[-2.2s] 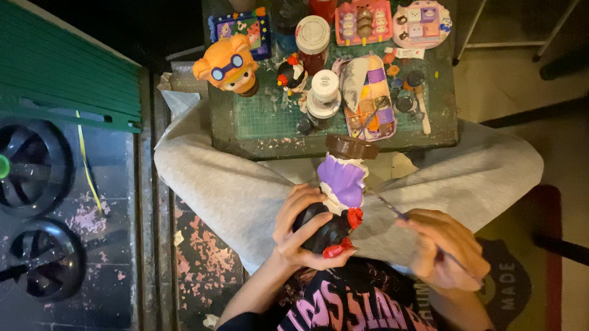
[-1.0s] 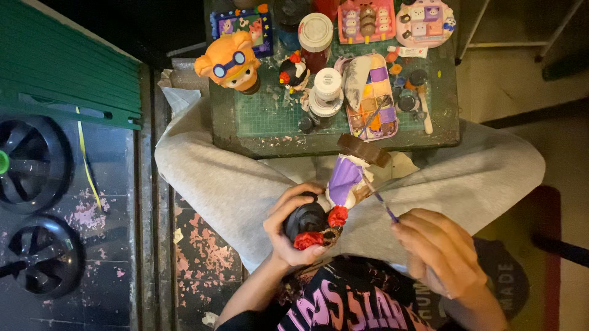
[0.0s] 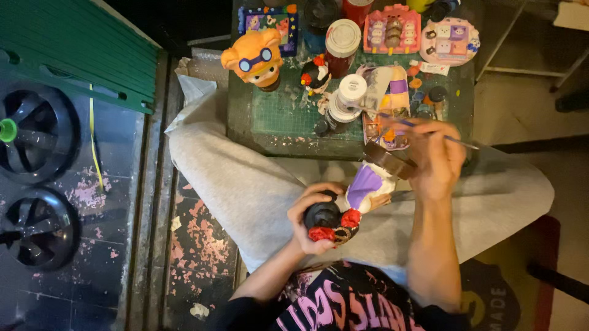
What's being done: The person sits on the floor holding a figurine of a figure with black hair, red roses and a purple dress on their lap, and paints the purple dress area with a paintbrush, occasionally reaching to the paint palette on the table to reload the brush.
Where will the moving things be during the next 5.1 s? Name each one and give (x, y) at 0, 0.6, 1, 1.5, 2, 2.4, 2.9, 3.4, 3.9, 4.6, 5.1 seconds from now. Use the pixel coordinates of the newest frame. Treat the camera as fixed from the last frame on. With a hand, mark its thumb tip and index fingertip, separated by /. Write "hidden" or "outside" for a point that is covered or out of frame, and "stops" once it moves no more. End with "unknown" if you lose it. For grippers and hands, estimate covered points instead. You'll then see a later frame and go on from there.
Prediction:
figurine with black hair, red roses and purple dress: (352, 199) (354, 203) (362, 203) (383, 210) (388, 216) (386, 219) (379, 214) stops
thin paintbrush with blue-purple handle: (414, 126) (390, 133) (415, 131) (441, 146) (449, 149) (476, 144) (442, 127) (436, 126) (435, 126) (430, 130) (430, 127)
left hand: (335, 241)/(329, 195) (330, 245)/(323, 192) (331, 238)/(344, 196) (351, 273)/(363, 201) (375, 264)/(371, 211) (374, 256)/(375, 223) (370, 252)/(367, 213) stops
right hand: (439, 132)/(420, 130) (421, 144)/(399, 145) (437, 138)/(417, 138) (466, 155)/(445, 155) (476, 163)/(458, 161) (483, 136)/(466, 144) (431, 123)/(426, 131) (427, 119)/(423, 122) (428, 118)/(424, 120) (419, 127)/(423, 131) (418, 124)/(422, 128)

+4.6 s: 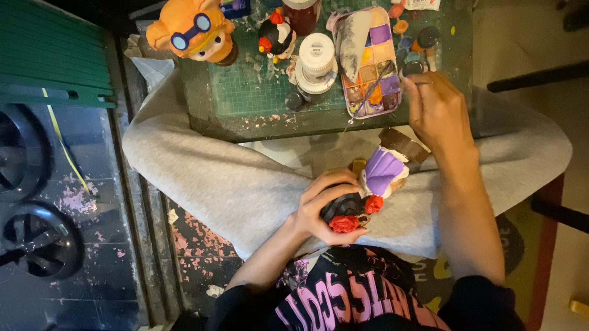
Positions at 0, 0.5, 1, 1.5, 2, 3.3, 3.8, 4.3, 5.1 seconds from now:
figurine with black hair, red roses and purple dress: (369, 188) (368, 188) (366, 188) (361, 190) (357, 194) stops
thin paintbrush with blue-purple handle: (421, 84) (421, 80) (435, 76) (441, 80) (447, 82) (413, 74) (408, 72) (410, 71) (446, 85)
left hand: (363, 229)/(355, 189) (362, 229)/(355, 190) (361, 227)/(353, 189) (351, 237)/(354, 204) stops
right hand: (408, 81)/(413, 86) (407, 77)/(411, 82) (424, 69)/(422, 80) (429, 73)/(425, 81) (436, 74)/(430, 83) (405, 82)/(410, 79) (399, 76)/(414, 72) (403, 74)/(415, 71) (436, 83)/(433, 87)

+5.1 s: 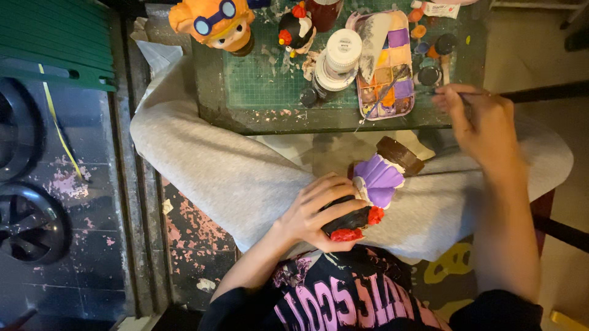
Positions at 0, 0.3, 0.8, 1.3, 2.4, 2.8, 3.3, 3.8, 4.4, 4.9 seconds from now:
figurine with black hair, red roses and purple dress: (366, 194) (362, 192) (348, 186) (340, 194) (336, 173) stops
thin paintbrush with blue-purple handle: (457, 93) (453, 90) (511, 103) (496, 218) (493, 232) (472, 224) (463, 213) (470, 208) (467, 214) (469, 215)
left hand: (355, 237)/(361, 202) (351, 238)/(358, 203) (343, 236)/(353, 203) (331, 252)/(358, 237) (273, 151)/(307, 150) (278, 150)/(316, 152) (279, 150)/(318, 151) (277, 150)/(321, 149) stops
right hand: (448, 90)/(444, 94) (442, 87)/(439, 90) (540, 121)/(525, 118) (576, 231)/(537, 224) (554, 271)/(515, 241) (501, 254)/(480, 222) (472, 225)/(458, 210) (512, 229)/(487, 200) (487, 225)/(467, 206) (479, 219)/(465, 204)

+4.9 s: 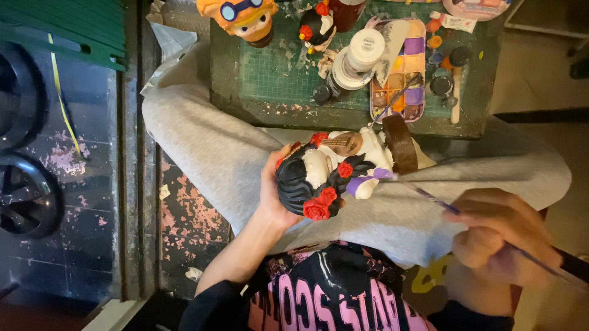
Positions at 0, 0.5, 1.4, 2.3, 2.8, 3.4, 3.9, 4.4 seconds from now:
thin paintbrush with blue-purple handle: (471, 221) (469, 218) (463, 211) (468, 211) (467, 214) (472, 198) (476, 200) (486, 198)
right hand: (482, 225)/(468, 211) (483, 223)/(470, 207) (477, 216)/(463, 200) (479, 215)/(462, 199) (479, 219)/(463, 203) (490, 197)/(465, 184) (500, 197)/(465, 194) (518, 195)/(480, 190)

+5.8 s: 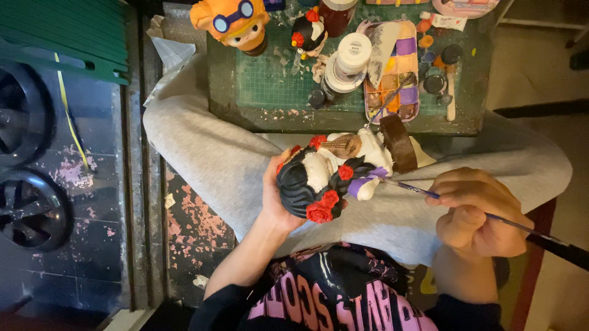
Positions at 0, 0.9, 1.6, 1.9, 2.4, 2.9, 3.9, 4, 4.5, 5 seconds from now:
figurine with black hair, red roses and purple dress: (342, 170) (340, 172) (338, 168) (338, 167) (338, 166) (337, 167) (360, 184) (361, 181) (366, 180) (378, 185)
thin paintbrush with blue-purple handle: (465, 206) (472, 212) (460, 229) (459, 229) (450, 235) (451, 236) (450, 144) (452, 159) (466, 130) (487, 143)
left hand: (283, 150)/(327, 148) (281, 151)/(325, 150) (280, 150)/(324, 150) (281, 149)/(322, 148) (282, 150)/(323, 149) (283, 150)/(326, 150) (303, 153)/(342, 154) (303, 149)/(344, 151) (324, 208)/(315, 162) (350, 223)/(331, 175)
right hand: (476, 213)/(451, 195) (480, 222)/(455, 200) (466, 238)/(454, 216) (462, 241)/(450, 219) (448, 230)/(443, 219) (452, 246)/(446, 222) (471, 177)/(453, 160) (470, 181)/(447, 165) (486, 162)/(467, 143) (509, 177)/(484, 156)

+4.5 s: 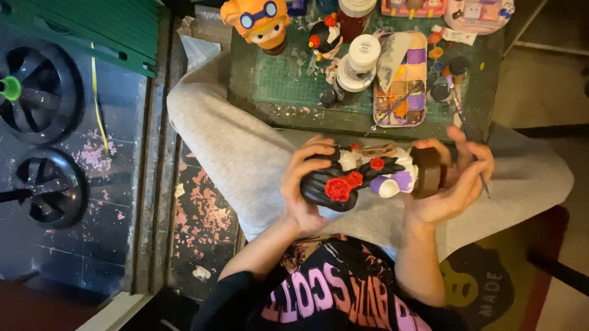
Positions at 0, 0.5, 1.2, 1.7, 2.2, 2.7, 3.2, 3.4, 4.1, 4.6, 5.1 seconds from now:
figurine with black hair, red roses and purple dress: (368, 177) (379, 182) (365, 171) (361, 172) (360, 170) (357, 167) (358, 167) (355, 165) (353, 160) (346, 154) (346, 155)
thin paintbrush with blue-purple handle: (469, 138) (488, 150) (517, 237) (480, 238) (447, 253) (440, 237) (442, 236) (442, 236) (431, 235) (457, 211) (458, 212)
left hand: (326, 196)/(322, 154) (350, 216)/(335, 163) (345, 199)/(323, 158) (339, 202)/(318, 159) (346, 201)/(320, 143) (346, 198)/(317, 138) (347, 198)/(318, 137) (346, 198)/(316, 135) (344, 192)/(312, 126) (336, 188)/(314, 112) (337, 188)/(316, 113)
right hand: (486, 170)/(469, 151) (507, 185)/(485, 164) (548, 283)/(532, 249) (500, 257)/(474, 233) (441, 262)/(440, 243) (428, 249)/(433, 228) (436, 238)/(438, 224) (439, 236)/(438, 227) (433, 238)/(433, 229) (452, 199)/(448, 197) (456, 203)/(450, 203)

